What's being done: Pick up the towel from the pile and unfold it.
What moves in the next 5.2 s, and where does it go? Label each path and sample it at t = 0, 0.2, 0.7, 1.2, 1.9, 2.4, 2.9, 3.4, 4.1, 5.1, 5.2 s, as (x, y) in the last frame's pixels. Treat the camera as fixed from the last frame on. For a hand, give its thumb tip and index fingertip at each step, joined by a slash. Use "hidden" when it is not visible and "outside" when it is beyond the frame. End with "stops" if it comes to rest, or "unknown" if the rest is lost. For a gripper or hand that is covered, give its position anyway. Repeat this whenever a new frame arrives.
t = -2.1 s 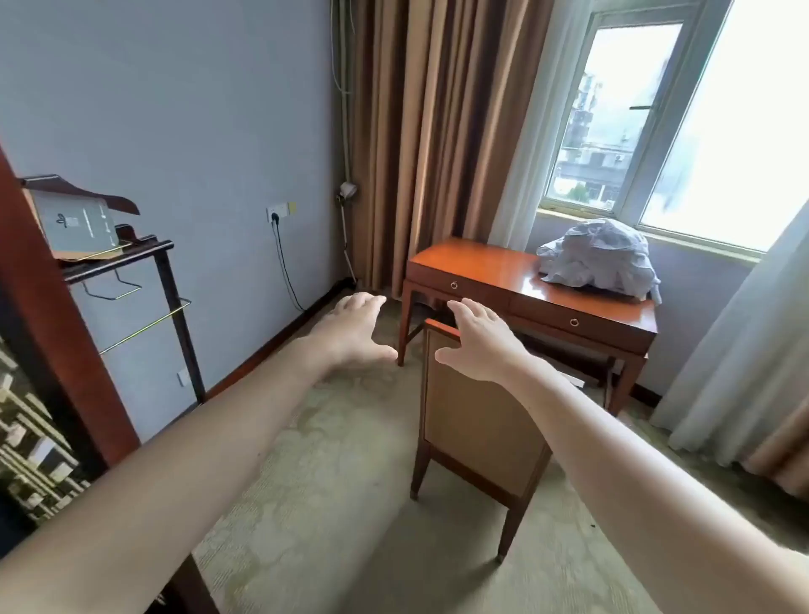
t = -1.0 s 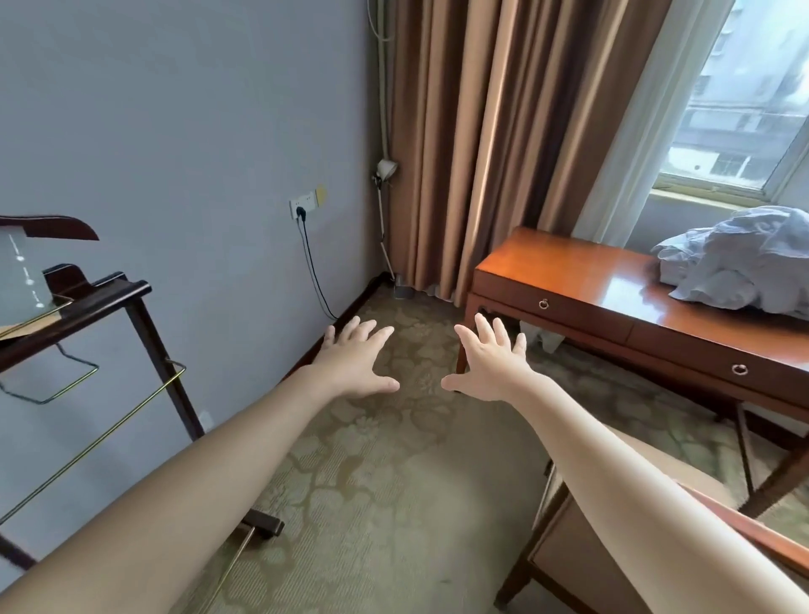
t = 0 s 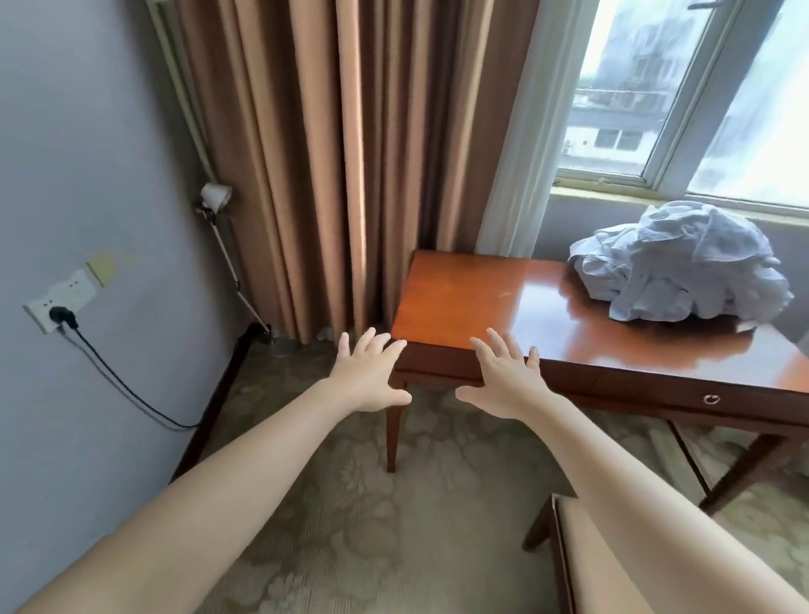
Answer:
white terry towel: (702, 232) (702, 232) (702, 232) (702, 232) (702, 232) (703, 236) (688, 257) (674, 268) (688, 240) (578, 216) (553, 218)
left hand: (409, 393)/(402, 336) (427, 348)/(430, 301) (497, 315)/(504, 281) (572, 274)/(579, 246) (651, 224)/(655, 203) (697, 213)/(688, 196) (714, 225)/(680, 212) (694, 241)/(676, 216) (721, 203)/(709, 187) (621, 154)/(611, 139) (595, 155)/(583, 142)
right hand: (458, 385)/(471, 333) (473, 343)/(493, 305) (535, 317)/(559, 289) (610, 272)/(636, 250) (679, 228)/(711, 211) (719, 208)/(735, 195) (713, 212)/(732, 214) (707, 225)/(728, 225) (742, 191)/(741, 193) (633, 155)/(629, 159) (607, 155)/(602, 159)

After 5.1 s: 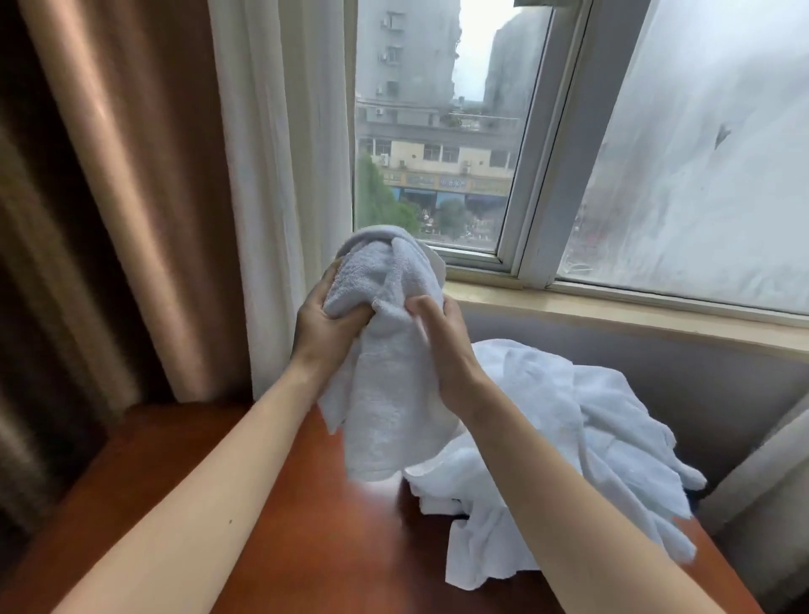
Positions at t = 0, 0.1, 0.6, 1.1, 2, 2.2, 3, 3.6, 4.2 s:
white terry towel: (386, 348) (344, 352) (181, 427) (200, 491) (155, 469) stops
white towel bunch with blue flower logo: (569, 418) (569, 418) (569, 418) (569, 418) (569, 418) (569, 418) (544, 433) (532, 427) (486, 352)
left hand: (381, 301)/(361, 258) (320, 305)/(302, 265) (85, 371)/(75, 336) (132, 469)/(137, 448) (310, 439)/(311, 388) (394, 421)/(391, 368) (552, 459)/(514, 370) (536, 438)/(518, 373) (504, 347)/(456, 277)
right hand: (407, 304)/(413, 296) (348, 306)/(358, 298) (113, 376)/(141, 362) (152, 478)/(160, 452) (354, 429)/(357, 384) (436, 408)/(441, 359) (579, 470)/(589, 386) (590, 426)/(577, 397) (558, 335)/(532, 318)

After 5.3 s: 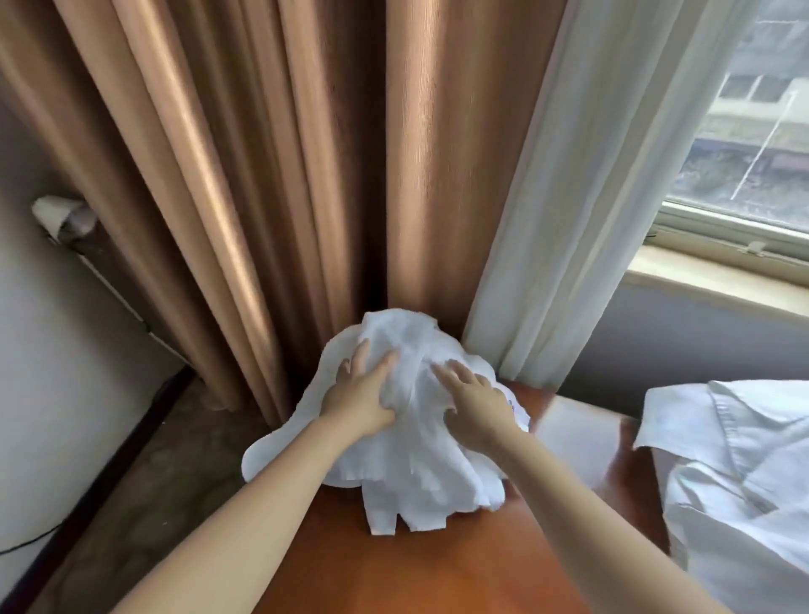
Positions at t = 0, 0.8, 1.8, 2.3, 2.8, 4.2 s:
white towel bunch with blue flower logo: (404, 418) (431, 428) (533, 493) stops
white towel with dark flower logo: (746, 475) (746, 475) (746, 475) (789, 530) (788, 539) (502, 444)
left hand: (402, 403)/(402, 354) (425, 421)/(428, 374) outside outside outside (506, 418)/(500, 370)
right hand: (460, 411)/(434, 357) (498, 447)/(475, 393) outside outside outside (569, 432)/(577, 394)

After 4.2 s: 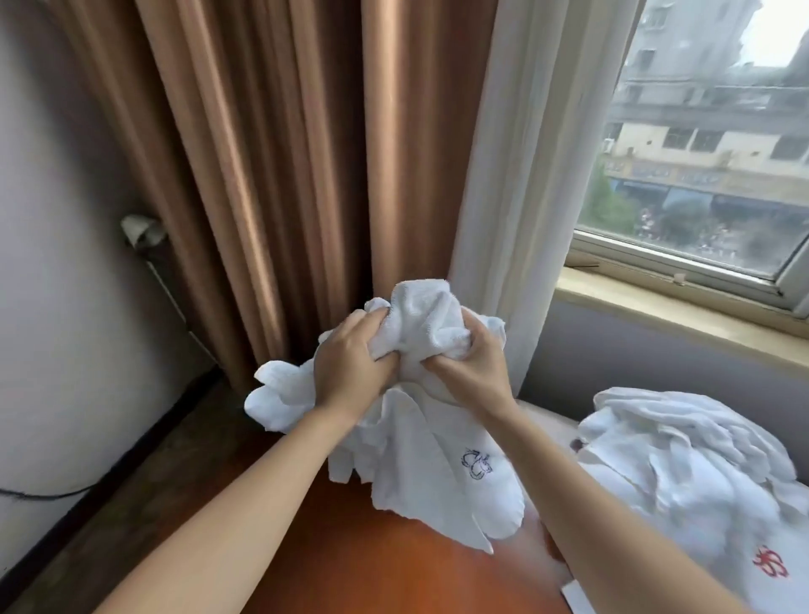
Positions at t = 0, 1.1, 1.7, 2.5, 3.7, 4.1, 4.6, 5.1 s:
white towel with dark flower logo: (423, 399) (371, 397) (396, 330) stops
crumpled white towel: (683, 462) (683, 462) (683, 462) (683, 462) (662, 488) (696, 443) (581, 455) (358, 477)
left hand: (391, 345)/(390, 315) (339, 353)/(345, 323) (454, 374)/(465, 326) (688, 508)/(681, 439) (698, 491)/(676, 453) (724, 451)/(729, 401) (589, 465)/(574, 395) (363, 457)/(353, 405)
right hand: (426, 354)/(432, 328) (390, 346)/(385, 319) (489, 384)/(496, 340) (765, 532)/(765, 472) (722, 457)/(725, 439) (769, 414)/(773, 390) (643, 409)/(643, 379) (395, 401)/(412, 373)

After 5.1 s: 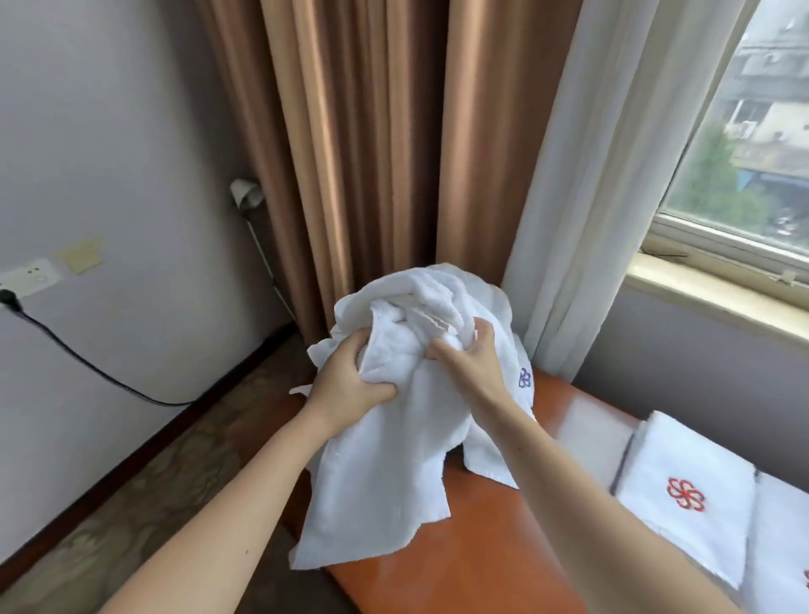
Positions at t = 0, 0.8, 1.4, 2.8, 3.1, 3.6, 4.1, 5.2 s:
crumpled white towel: (392, 405) (353, 420) (351, 397) (359, 382) stops
white towel with red flower logo: hidden (405, 357) (405, 357) (476, 402) (523, 467) (575, 552) (561, 561) (503, 542)
left hand: (397, 386)/(394, 341) (342, 398)/(335, 390) (348, 374)/(340, 357) (468, 329)/(455, 346) (548, 386)/(517, 401) (613, 452)/(623, 477) (627, 468)/(632, 451) (526, 373)/(540, 386)
right hand: (432, 344)/(453, 325) (352, 404)/(378, 356) (370, 380)/(380, 346) (533, 345)/(535, 334) (622, 428)/(621, 409) (662, 531)/(643, 508) (628, 508)/(617, 486) (604, 537)/(623, 589)

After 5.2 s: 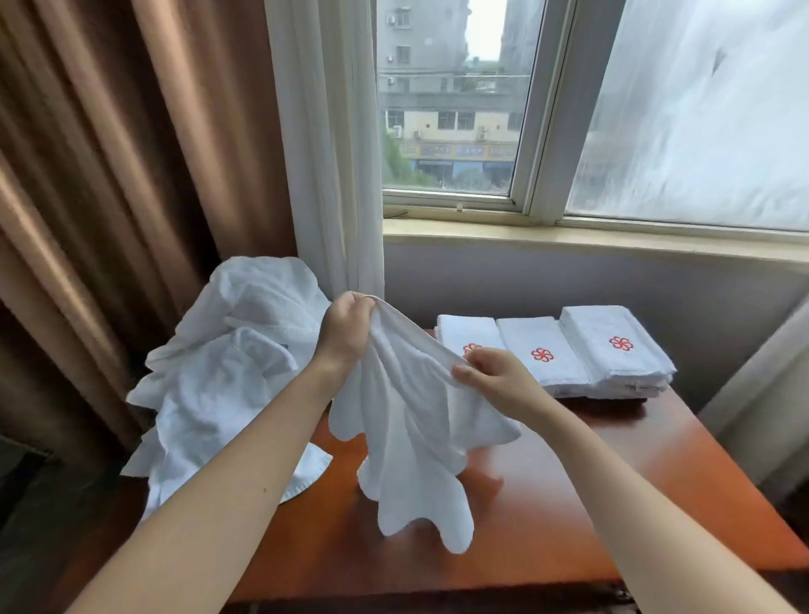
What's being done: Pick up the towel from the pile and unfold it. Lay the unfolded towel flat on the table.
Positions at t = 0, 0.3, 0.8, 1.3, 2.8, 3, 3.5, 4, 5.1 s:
white towel with red flower logo: (407, 411) (441, 462) (447, 451) (439, 475) (465, 399) (446, 452) (453, 475) (454, 456) (587, 475)
left hand: (366, 298)/(378, 303) (460, 391)/(455, 376) (436, 332)/(422, 343) (412, 421)/(423, 379) (380, 349)/(379, 369) (389, 437)/(380, 454) (460, 472)/(466, 477) (576, 450)/(583, 443) (663, 391)/(654, 393)
right hand: (453, 366)/(473, 381) (455, 348)/(450, 365) (521, 413)/(530, 428) (527, 407)/(511, 409) (576, 367)/(557, 368) (535, 464)/(514, 462) (543, 505)/(525, 496) (596, 469)/(598, 468) (726, 471)/(718, 471)

